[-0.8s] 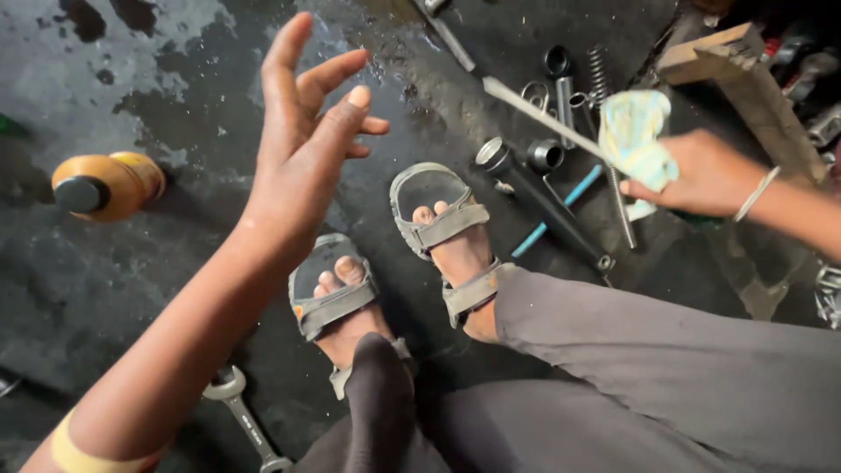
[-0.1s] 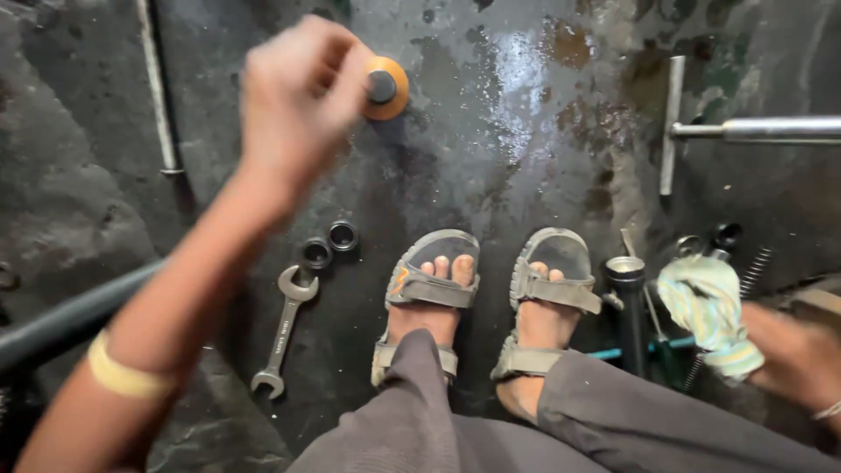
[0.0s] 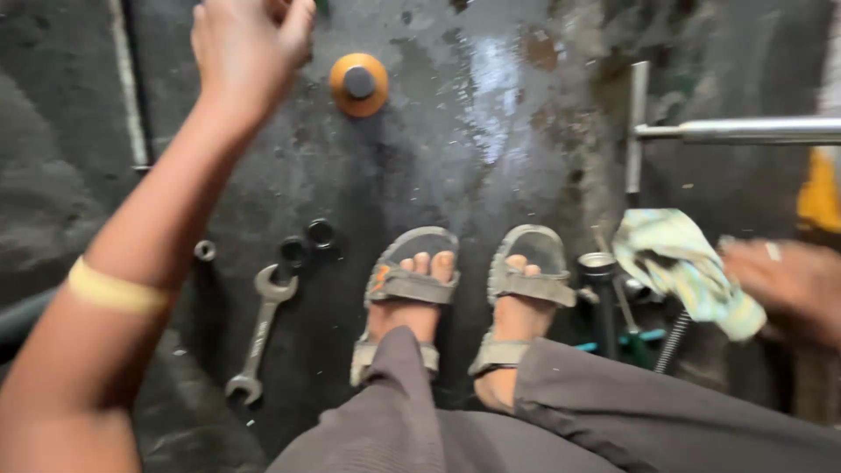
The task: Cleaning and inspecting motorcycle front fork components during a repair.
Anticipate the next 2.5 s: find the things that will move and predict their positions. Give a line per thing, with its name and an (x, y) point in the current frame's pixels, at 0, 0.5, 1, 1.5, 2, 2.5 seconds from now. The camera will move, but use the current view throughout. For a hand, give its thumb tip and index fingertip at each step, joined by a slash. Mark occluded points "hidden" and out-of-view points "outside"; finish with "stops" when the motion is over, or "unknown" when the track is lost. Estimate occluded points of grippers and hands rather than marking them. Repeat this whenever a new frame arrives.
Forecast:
pale striped cloth rag: (683, 267) (631, 94) (584, 143) (582, 199) (635, 135) (627, 212)
small screwdriver with translucent green handle: hidden outside (434, 182) (506, 205) (493, 174) (616, 198)
left hand: (307, 5)/(292, 15) outside (417, 212)/(416, 198) (489, 223)/(482, 203) (472, 206)/(465, 197) (593, 230)/(590, 185)
right hand: (727, 307)/(709, 273) (641, 168)/(661, 106) (609, 196)/(618, 122) (589, 222)/(580, 152) (608, 177)/(675, 70) (651, 207)/(633, 152)

